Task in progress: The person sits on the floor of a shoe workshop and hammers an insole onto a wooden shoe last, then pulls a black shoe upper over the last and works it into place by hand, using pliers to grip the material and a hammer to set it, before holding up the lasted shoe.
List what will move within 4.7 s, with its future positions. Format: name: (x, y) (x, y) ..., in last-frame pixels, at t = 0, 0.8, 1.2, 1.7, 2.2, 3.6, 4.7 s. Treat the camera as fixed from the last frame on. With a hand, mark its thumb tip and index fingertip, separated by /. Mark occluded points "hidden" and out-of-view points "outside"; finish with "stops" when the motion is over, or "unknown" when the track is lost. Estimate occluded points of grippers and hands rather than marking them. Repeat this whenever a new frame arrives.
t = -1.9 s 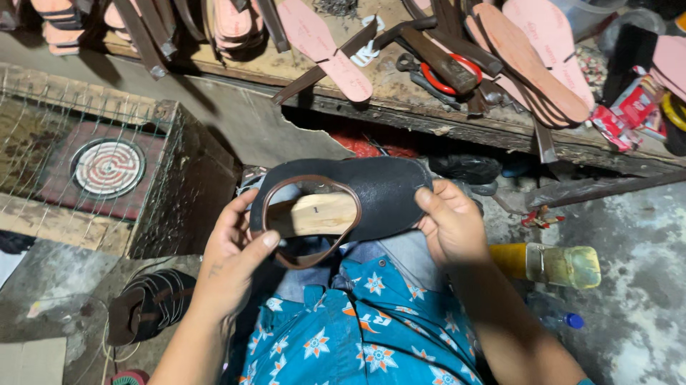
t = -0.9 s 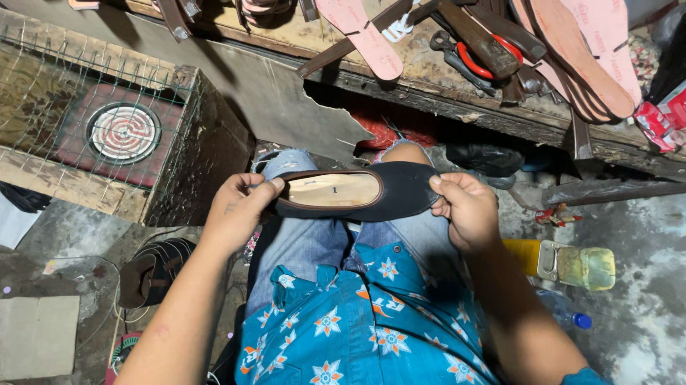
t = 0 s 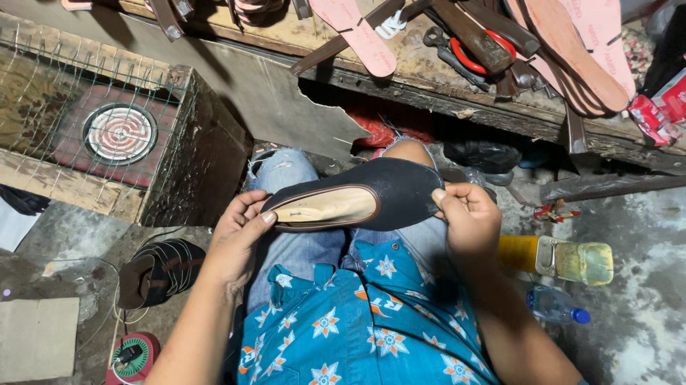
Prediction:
black shoe upper with brown trim: (370, 198) (404, 192) (400, 190) (400, 189) (400, 191) (352, 180) (270, 156)
wooden shoe last with pink insole: (348, 201) (388, 192) (384, 190) (383, 189) (384, 193) (350, 231) (281, 184)
left hand: (271, 214)/(268, 194) (318, 190)/(323, 196) (307, 189)/(315, 190) (309, 194)/(312, 188) (312, 204)/(311, 192) (347, 141)/(343, 130) (238, 105)/(234, 109)
right hand: (442, 197)/(442, 192) (468, 174)/(470, 174) (466, 172)/(468, 172) (466, 173)/(468, 173) (469, 168)/(471, 169) (358, 104)/(353, 89) (353, 188)/(350, 172)

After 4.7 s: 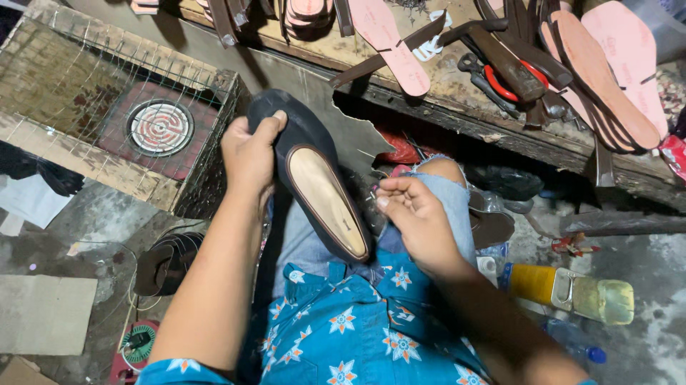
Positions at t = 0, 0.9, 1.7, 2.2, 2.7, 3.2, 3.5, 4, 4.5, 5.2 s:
black shoe upper with brown trim: (305, 160) (339, 169) (334, 207) (312, 188) (303, 169) (295, 161) (288, 155) (294, 163) (282, 160) (294, 166)
wooden shoe last with pink insole: (316, 187) (352, 189) (347, 193) (314, 177) (299, 158) (293, 152) (288, 147) (293, 152) (282, 151) (292, 157)
wooden-handled hammer: (499, 58) (499, 58) (499, 58) (499, 58) (499, 42) (581, 19) (581, 30) (586, 45) stops
red-handled scissors: (510, 78) (510, 78) (510, 78) (510, 78) (510, 78) (510, 78) (510, 78) (497, 58) (586, 20) (607, 54)
left hand: (284, 110)/(278, 114) (400, 216)/(385, 183) (359, 199)/(338, 146) (319, 168)/(324, 151) (295, 147)/(290, 120) (289, 134)/(286, 112) (283, 129)/(280, 103) (290, 139)/(288, 113) (278, 138)/(274, 114) (291, 140)/(287, 114)
right hand: (380, 199)/(377, 183) (390, 179)/(409, 125) (368, 148)/(369, 143) (395, 109)/(389, 96) (483, 59)/(512, 38) (574, 45)/(606, 24) (565, 65)/(598, 46) (501, 70)/(510, 48) (588, 30)/(610, 14) (456, 103)/(485, 53)

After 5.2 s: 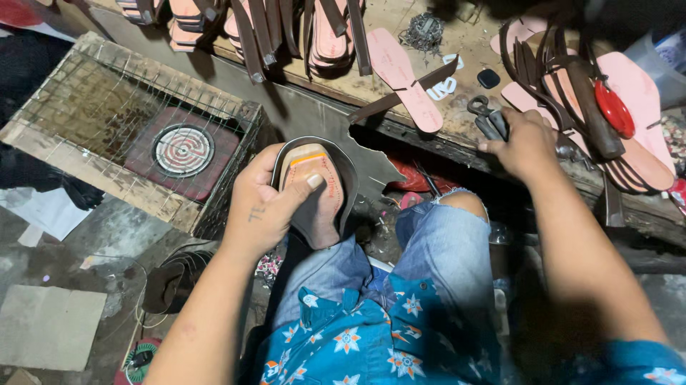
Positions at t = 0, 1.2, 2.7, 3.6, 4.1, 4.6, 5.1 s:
black shoe upper with brown trim: (315, 203) (364, 261) (340, 194) (311, 188) (297, 207) (295, 191) (314, 188)
wooden shoe last with pink insole: (314, 195) (365, 254) (335, 216) (317, 202) (309, 210) (300, 193) (322, 187)
grey metal pincer pliers: (489, 120) (456, 327) (369, 219) (329, 201) (319, 234) (401, 228) (458, 313)
left hand: (314, 180)/(311, 155) (414, 304)/(428, 271) (343, 214)/(339, 169) (290, 170)/(297, 144) (284, 188)/(286, 173) (266, 161)/(260, 142) (304, 174)/(285, 144)
right hand: (469, 144)/(497, 99) outside/(462, 351) (361, 243)/(378, 214) (336, 234)/(356, 220) (324, 257)/(337, 235) (407, 253)/(407, 219) (508, 223)/(525, 196)

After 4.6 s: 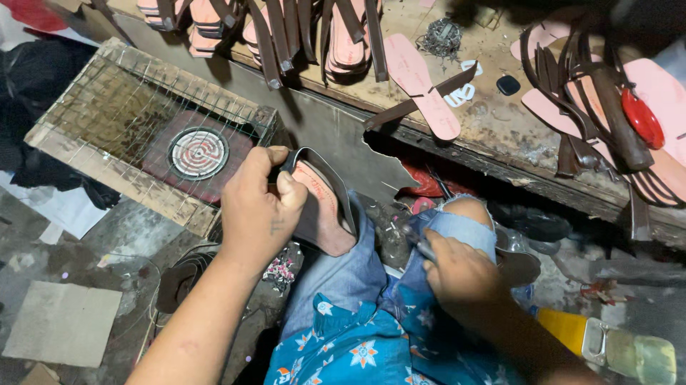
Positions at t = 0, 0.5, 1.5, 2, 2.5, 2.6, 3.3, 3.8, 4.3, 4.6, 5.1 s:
black shoe upper with brown trim: (316, 205) (336, 203) (416, 235) (413, 240) (415, 241) (414, 241) (415, 219) (413, 217) (390, 233) (389, 242) (387, 239)
wooden shoe last with pink insole: (322, 207) (344, 202) (413, 224) (415, 229) (416, 230) (415, 230) (412, 208) (410, 255) (389, 270) (389, 279) (386, 276)
wooden-handled hammer: (617, 115) (617, 115) (623, 100) (520, 248) (518, 262) (521, 269) (649, 126) (652, 146) stops
grey metal pincer pliers: (420, 242) (473, 330) stops
left hand: (288, 175)/(283, 156) (325, 188)/(308, 158) (430, 226)/(422, 207) (430, 227)/(421, 209) (432, 229)/(425, 213) (432, 229)/(424, 211) (422, 241)/(424, 197) (403, 236)/(411, 218) (361, 237)/(374, 222) (358, 245)/(371, 239) (349, 235)/(361, 236)
right hand: (426, 268)/(426, 232) (532, 240)/(551, 212) (662, 138)/(677, 136) (501, 283)/(509, 272) (505, 288)/(524, 276) (504, 288)/(521, 281) (646, 156)/(684, 138) (453, 227)/(441, 214) (429, 239)/(431, 232) (436, 242)/(435, 243) (428, 238)/(424, 235)

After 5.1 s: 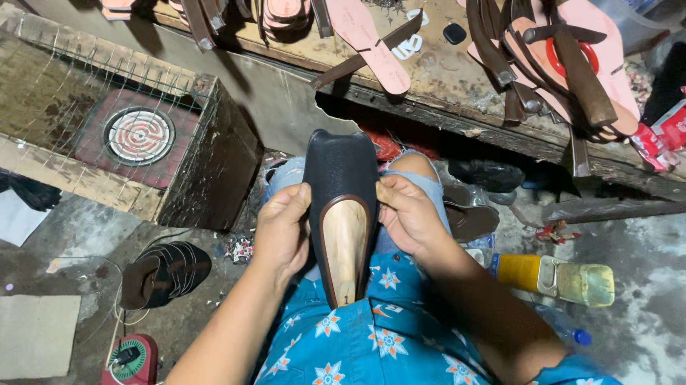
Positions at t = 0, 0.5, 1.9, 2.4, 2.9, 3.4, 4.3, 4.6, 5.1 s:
black shoe upper with brown trim: (342, 190) (365, 204) (362, 212) (366, 228) (357, 204) (357, 188) (361, 189) (363, 186) (362, 178)
wooden shoe last with pink insole: (344, 227) (362, 234) (350, 201) (355, 213) (353, 201) (356, 193) (352, 190) (358, 190) (362, 183)
grey metal pincer pliers: (432, 269) (432, 269) (430, 235) (431, 246) (412, 212) (408, 200) (400, 208) (397, 204) (409, 197)
left hand: (303, 190)/(315, 190) (325, 191)/(397, 205) (395, 226)/(399, 202) (399, 243)/(407, 219) (390, 205)/(390, 184) (379, 192)/(384, 164) (380, 201)/(386, 172) (384, 185)/(387, 164) (389, 189)/(384, 159)
right hand: (382, 185)/(378, 183) (389, 195)/(377, 185) (431, 255)/(429, 221) (434, 270)/(439, 236) (409, 224)/(421, 208) (403, 220)/(402, 198) (411, 228)/(418, 223) (408, 225)/(417, 219) (408, 216)/(417, 195)

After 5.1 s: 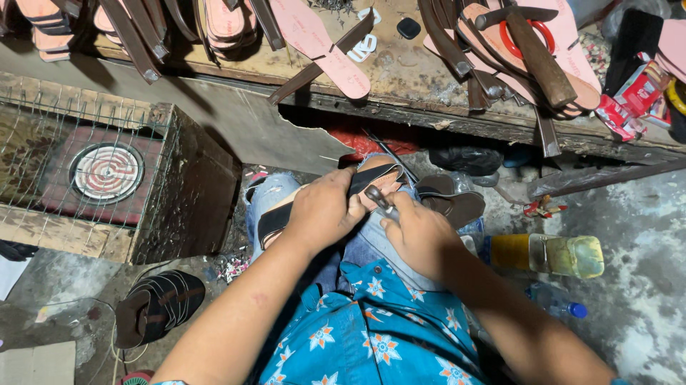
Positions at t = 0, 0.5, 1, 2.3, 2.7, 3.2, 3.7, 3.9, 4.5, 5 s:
black shoe upper with brown trim: (332, 192) (337, 180) (325, 187) (308, 206) (306, 201) (307, 206) (291, 198) (293, 193) stops
wooden shoe last with pink insole: (332, 198) (343, 189) (332, 199) (313, 194) (300, 188) (298, 192) (298, 206) (302, 206) stops
grey metal pincer pliers: (384, 204) (415, 209) (373, 186) (319, 203) (324, 242) (322, 245) (299, 226) (294, 223) (292, 228) (312, 234)
left hand: (360, 200)/(352, 169) (362, 198)/(346, 164) (313, 212)/(296, 179) (287, 238)/(286, 204) (279, 245)/(285, 215) (282, 249)/(288, 219) (266, 235)/(262, 209) (266, 226)/(263, 205) (271, 219)/(272, 200) (280, 227)/(269, 204)
right hand: (384, 224)/(390, 202) (392, 224)/(408, 199) (357, 198)/(366, 171) (315, 216)/(313, 191) (323, 263)/(315, 229) (323, 264)/(324, 226) (301, 244)/(307, 218) (292, 233)/(296, 211) (309, 256)/(316, 238) (321, 255)/(323, 232)

